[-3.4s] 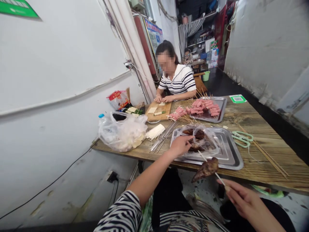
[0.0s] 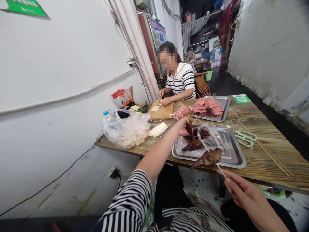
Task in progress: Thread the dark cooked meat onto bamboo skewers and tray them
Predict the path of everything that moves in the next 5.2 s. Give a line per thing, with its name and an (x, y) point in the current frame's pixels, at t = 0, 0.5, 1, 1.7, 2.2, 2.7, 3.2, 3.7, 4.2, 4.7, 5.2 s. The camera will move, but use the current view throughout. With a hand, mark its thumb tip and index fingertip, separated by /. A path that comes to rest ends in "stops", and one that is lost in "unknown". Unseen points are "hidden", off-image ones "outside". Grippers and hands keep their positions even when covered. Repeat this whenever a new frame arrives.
dark cooked meat piece: (208, 159) (207, 150) (202, 152) (204, 153) (213, 157) (214, 158) (214, 158) (205, 154) (193, 151) (196, 151) (207, 153)
long thin skewer: (222, 172) (220, 164) (214, 164) (217, 165) (226, 171) (228, 171) (228, 171) (218, 167) (203, 163) (207, 163) (219, 165)
left hand: (194, 123)/(192, 123) (197, 134)/(198, 129) (191, 137)/(193, 132) (189, 132)/(189, 129) (192, 135)/(193, 132) (194, 133)/(195, 133) (195, 132)/(197, 131) (189, 131)/(190, 128) (182, 142)/(183, 139) (184, 140)/(187, 137) (188, 132)/(191, 130)
right hand: (223, 177)/(217, 171) (218, 166)/(215, 161) (213, 167)/(209, 163) (216, 169)/(213, 163) (228, 176)/(224, 171) (229, 176)/(224, 172) (229, 175)/(224, 172) (219, 171)/(214, 166) (202, 166)/(199, 162) (206, 166)/(203, 162) (220, 168)/(217, 164)

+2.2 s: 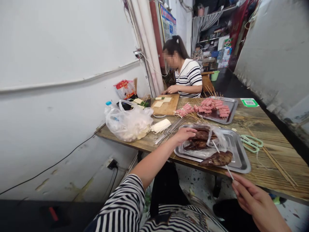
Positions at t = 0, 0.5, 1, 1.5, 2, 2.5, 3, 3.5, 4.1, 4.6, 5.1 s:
dark cooked meat piece: (218, 159) (218, 161) (218, 160) (210, 156) (197, 151) (200, 152) (212, 154) (227, 138) (229, 151) (214, 153) (218, 151)
long thin skewer: (231, 175) (231, 175) (232, 175) (223, 170) (207, 164) (211, 164) (224, 168) (238, 152) (242, 165) (228, 167) (230, 166)
left hand: (196, 135)/(197, 132) (199, 132)/(199, 133) (199, 132)/(202, 131) (194, 131)/(195, 127) (187, 141)/(187, 138) (189, 139)/(192, 136) (193, 131)/(196, 129) unknown
right hand: (233, 181)/(227, 174) (233, 181)/(227, 175) (235, 180)/(227, 175) (224, 174)/(217, 168) (206, 167)/(202, 162) (210, 168)/(206, 163) (225, 172)/(220, 167) (238, 158)/(235, 152) (244, 172)/(238, 166) (230, 172)/(224, 167) (231, 171)/(226, 165)

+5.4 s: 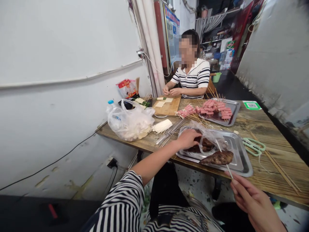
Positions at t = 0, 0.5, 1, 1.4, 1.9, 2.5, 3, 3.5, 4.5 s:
dark cooked meat piece: (218, 159) (198, 167) (190, 156) (193, 153) (194, 152) (201, 162) (202, 162) (203, 163) (202, 161)
dark cooked meat piece: hidden (192, 142) (179, 148) (184, 146) (186, 144) (190, 141) (190, 142) (190, 142) (193, 145)
long thin skewer: (230, 173) (210, 180) (200, 168) (203, 166) (204, 165) (214, 175) (215, 176) (215, 176) (213, 173)
left hand: (200, 144)/(202, 137) (193, 143)/(194, 140) (177, 148)/(180, 143) (182, 148)/(184, 142) (186, 146)/(187, 141) (189, 142)/(189, 139) (191, 143)/(191, 140) (191, 142)/(192, 140) (193, 145)/(194, 143)
right hand: (231, 179)/(226, 172) (211, 185)/(204, 179) (199, 171)/(196, 166) (200, 168)/(198, 163) (202, 167)/(199, 162) (216, 181)/(210, 174) (215, 181)/(210, 174) (215, 183)/(210, 175) (215, 180)/(210, 172)

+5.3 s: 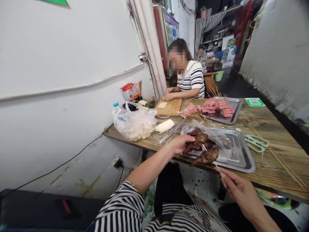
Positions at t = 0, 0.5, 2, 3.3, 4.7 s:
dark cooked meat piece: (196, 142) (199, 142) (201, 141) (200, 141) (203, 146)
left hand: (197, 140)/(198, 139) (200, 142)/(201, 141) (202, 140)/(200, 140) (206, 140)/(203, 140) (206, 144)/(202, 145)

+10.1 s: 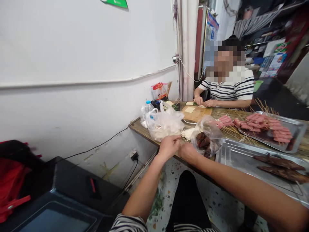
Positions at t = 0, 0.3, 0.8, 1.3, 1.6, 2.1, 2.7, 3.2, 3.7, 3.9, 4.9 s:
dark cooked meat piece: hidden hidden hidden hidden hidden hidden (200, 145) (238, 168) (242, 170) (242, 169) (244, 171)
long thin skewer: hidden hidden (178, 176) (240, 175) (274, 186) (266, 196) (258, 205) (276, 213) (279, 217) (277, 218) (279, 220)
left hand: (179, 141)/(182, 138) (184, 147)/(182, 152) (185, 167)/(179, 170) (234, 191)/(237, 197) (260, 206)/(258, 206) (200, 137)/(199, 134) (197, 147)/(197, 146) (243, 168)/(241, 165) (246, 167)/(248, 166) (245, 167)/(247, 165) (247, 169)/(250, 168)
right hand: (176, 152)/(177, 149) (176, 155)/(175, 154) (174, 202)/(174, 207) (238, 193)/(233, 189) (265, 198)/(257, 195) (277, 220)/(261, 214) outside/(258, 222) outside/(274, 230) outside outside outside

